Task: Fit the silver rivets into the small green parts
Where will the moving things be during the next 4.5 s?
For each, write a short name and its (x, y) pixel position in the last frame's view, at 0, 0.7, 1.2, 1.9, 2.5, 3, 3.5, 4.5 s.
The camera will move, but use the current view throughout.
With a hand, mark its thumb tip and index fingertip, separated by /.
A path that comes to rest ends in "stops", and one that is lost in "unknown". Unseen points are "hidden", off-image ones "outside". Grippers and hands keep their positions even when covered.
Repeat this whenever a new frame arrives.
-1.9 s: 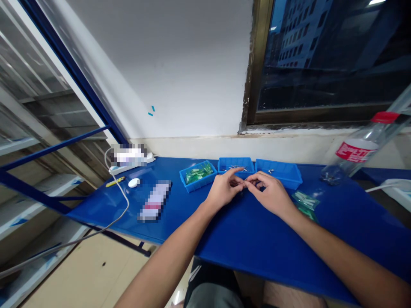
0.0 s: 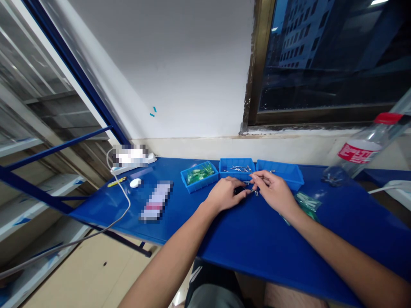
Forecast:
left hand: (250, 193)/(250, 188) (241, 191)/(247, 190) (245, 185)/(250, 180) (243, 182)/(247, 176) (251, 182)/(251, 176) (244, 184)/(243, 167) (243, 190)/(248, 177) (247, 181)/(249, 179)
right hand: (252, 176)/(251, 178) (258, 169)/(255, 172) (252, 177)/(250, 177) (248, 182)/(247, 179) (251, 182)/(250, 178) (247, 184)/(245, 182) (251, 179)/(248, 180) (251, 183)/(249, 181)

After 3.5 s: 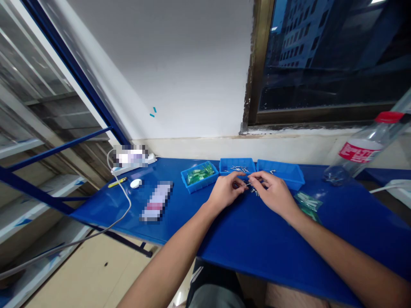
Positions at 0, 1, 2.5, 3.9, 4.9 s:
left hand: (244, 190)/(249, 176) (248, 181)/(249, 179) (243, 188)/(248, 169) (238, 170)/(234, 159) (243, 177)/(245, 173)
right hand: (251, 179)/(248, 180) (252, 183)/(250, 181) (252, 188)/(246, 179) (246, 178)/(247, 185) (249, 182)/(247, 181)

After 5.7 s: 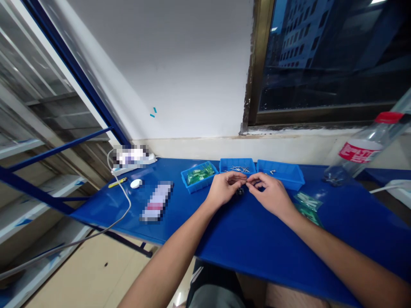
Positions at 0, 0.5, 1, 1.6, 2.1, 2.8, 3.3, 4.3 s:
silver rivet with small fitting: (247, 181) (248, 182) (246, 182) (247, 182) (245, 182) (265, 169) hidden hidden
left hand: (245, 184)/(248, 178) (250, 184)/(250, 186) (244, 188)/(248, 183) (248, 184)/(249, 183) (242, 186)/(245, 176) (249, 194)/(252, 186) (243, 194)/(247, 191) (249, 183)/(253, 175)
right hand: (249, 184)/(248, 182) (251, 185)/(247, 182) (248, 186)/(247, 183) (249, 186)/(245, 184) (247, 185)/(247, 182) (267, 170)/(263, 167) (250, 190)/(245, 189) (258, 181)/(251, 178)

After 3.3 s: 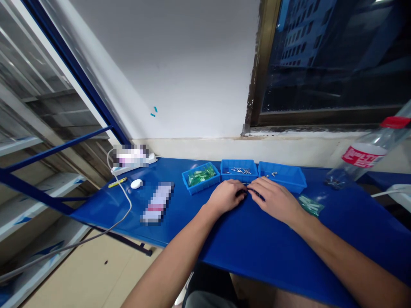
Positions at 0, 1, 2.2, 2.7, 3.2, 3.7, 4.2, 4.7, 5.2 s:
left hand: (244, 195)/(249, 193) (251, 185)/(255, 177) (251, 193)/(249, 183) (250, 189)/(253, 179) (256, 188)/(256, 183) (248, 192)/(247, 188) (250, 181)/(244, 172) (248, 196)/(251, 191) (246, 189)/(248, 188)
right hand: (252, 192)/(246, 191) (260, 184)/(253, 180) (255, 184)/(253, 180) (257, 189)/(251, 182) (258, 186)/(254, 185) (253, 187)/(251, 186) (254, 186)/(251, 190) (251, 176)/(254, 186) (256, 182)/(255, 186)

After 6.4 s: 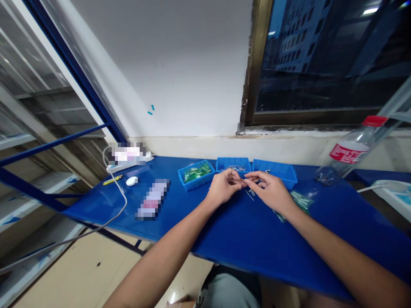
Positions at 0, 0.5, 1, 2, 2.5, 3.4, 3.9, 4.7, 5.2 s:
silver rivet: (244, 181) (245, 181) (248, 180) (244, 180) (252, 171) hidden hidden hidden hidden
left hand: (246, 186)/(239, 181) (247, 182)/(240, 171) (250, 184)/(249, 175) (243, 180)/(236, 164) (245, 193)/(248, 189) (237, 185)/(241, 184) (241, 187)/(247, 177) (242, 185)/(245, 175) (242, 187)/(247, 167)
right hand: (247, 181)/(245, 178) (246, 187)/(240, 176) (250, 183)/(246, 181) (245, 184)/(241, 186) (254, 169)/(253, 173) (248, 192)/(243, 194) (248, 181)/(244, 180) (246, 181)/(245, 177) (248, 185)/(243, 182)

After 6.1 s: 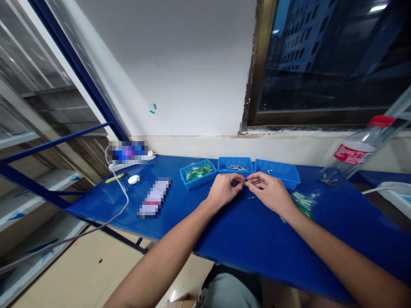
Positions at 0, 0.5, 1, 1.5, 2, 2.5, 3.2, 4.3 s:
silver rivet: (245, 181) (247, 181) (245, 180) (265, 170) hidden hidden hidden hidden
silver rivet: (251, 198) (251, 198) (251, 198) (251, 198) (251, 198) (250, 190) (250, 181) (248, 181)
left hand: (242, 186)/(246, 182) (249, 183)/(248, 185) (242, 185)/(245, 178) (241, 179)/(244, 169) (240, 179)/(243, 170) (243, 180)/(245, 174) (250, 183)/(252, 180) (249, 180)/(241, 172)
right hand: (247, 183)/(247, 181) (250, 184)/(246, 181) (247, 184)/(247, 182) (266, 172)/(263, 167) (255, 199)/(247, 196) (255, 192)/(242, 186) (253, 184)/(249, 184) (247, 184)/(244, 185)

